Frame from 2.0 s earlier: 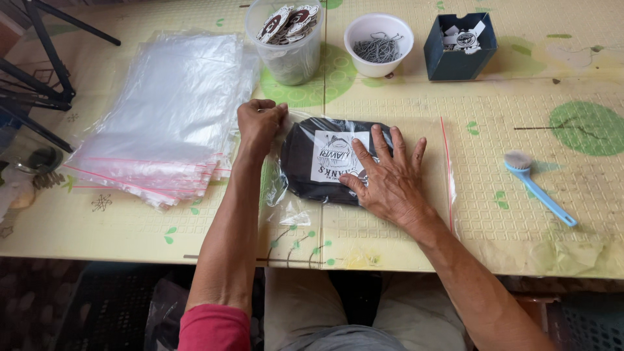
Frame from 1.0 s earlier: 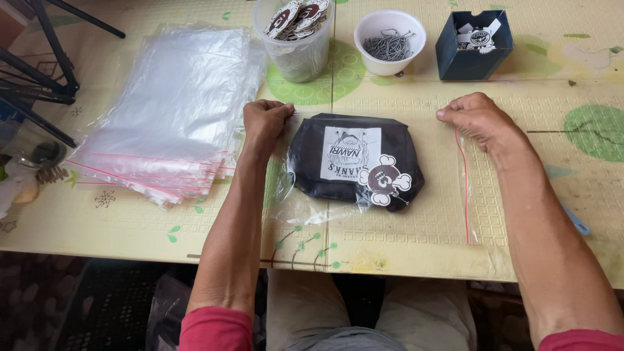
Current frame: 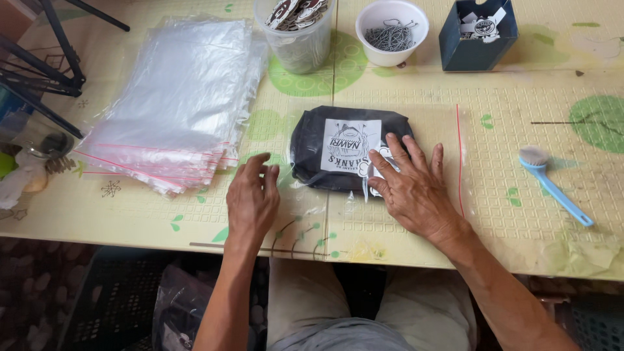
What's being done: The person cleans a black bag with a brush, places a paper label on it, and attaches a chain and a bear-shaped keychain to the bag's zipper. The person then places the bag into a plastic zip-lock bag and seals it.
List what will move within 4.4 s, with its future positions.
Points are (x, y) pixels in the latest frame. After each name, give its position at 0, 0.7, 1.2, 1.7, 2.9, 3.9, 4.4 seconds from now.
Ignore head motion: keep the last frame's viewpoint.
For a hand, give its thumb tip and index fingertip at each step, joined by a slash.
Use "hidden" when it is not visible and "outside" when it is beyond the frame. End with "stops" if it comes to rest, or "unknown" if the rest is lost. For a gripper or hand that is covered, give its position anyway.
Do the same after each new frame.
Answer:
left hand: (273, 164)/(268, 157) (409, 125)/(405, 110) (447, 106)/(446, 100) (445, 104)/(445, 101) (447, 101)/(444, 100) (462, 99)/(456, 92) (463, 100)/(454, 91)
right hand: (367, 180)/(370, 155) (462, 119)/(472, 110) (462, 109)/(455, 113) (463, 94)/(469, 89) (458, 100)/(473, 95) (467, 106)/(477, 101) (465, 112)/(478, 107)

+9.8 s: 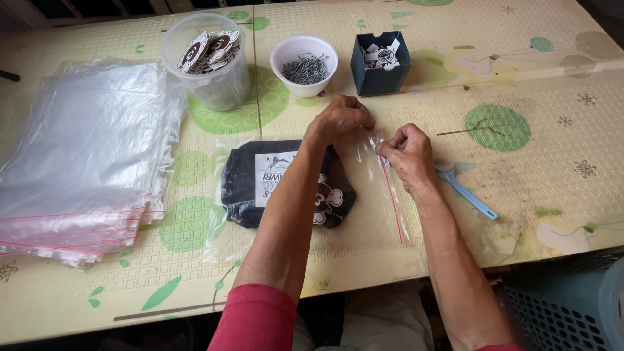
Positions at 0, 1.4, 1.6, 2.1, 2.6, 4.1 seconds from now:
right hand: (380, 146)/(395, 142) (378, 137)/(387, 135) (379, 130)/(391, 130) (380, 144)/(391, 142) (383, 149)/(396, 145) (391, 165)/(403, 161)

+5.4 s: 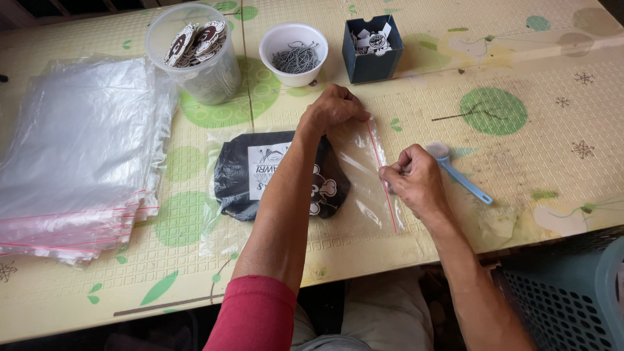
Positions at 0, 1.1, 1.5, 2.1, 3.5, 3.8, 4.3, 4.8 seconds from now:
right hand: (384, 168)/(399, 163) (387, 183)/(400, 179) (390, 181)/(405, 182) (392, 191)/(406, 188) (398, 207)/(412, 206) (397, 207)/(412, 206) (400, 213)/(414, 210) (400, 219)/(416, 218)

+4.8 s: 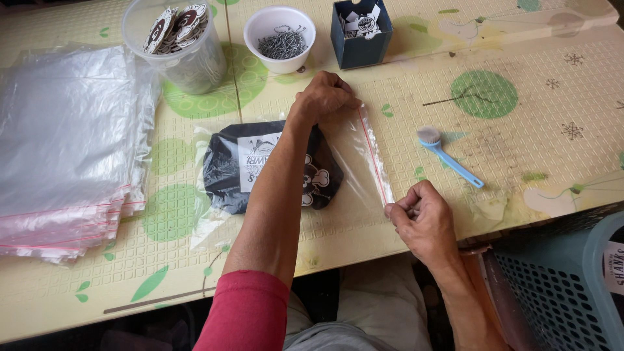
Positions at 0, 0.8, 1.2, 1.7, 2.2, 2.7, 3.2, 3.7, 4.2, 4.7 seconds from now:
left hand: (361, 105)/(352, 93) (361, 100)/(356, 93) (357, 94)/(359, 92) (359, 94)/(357, 87) (360, 97)/(360, 91) (356, 99)/(356, 95) (357, 101)/(358, 96) (359, 101)/(358, 96) (356, 100)/(356, 97) (347, 101)/(353, 99)
right hand: (392, 206)/(408, 204) (402, 177)/(415, 177) (364, 100)/(378, 92) (361, 95)/(373, 91) (365, 103)/(371, 96) (367, 122)/(380, 117) (377, 156)/(388, 149) (388, 201)/(402, 193) (394, 215)/(405, 210) (384, 206)/(391, 188)

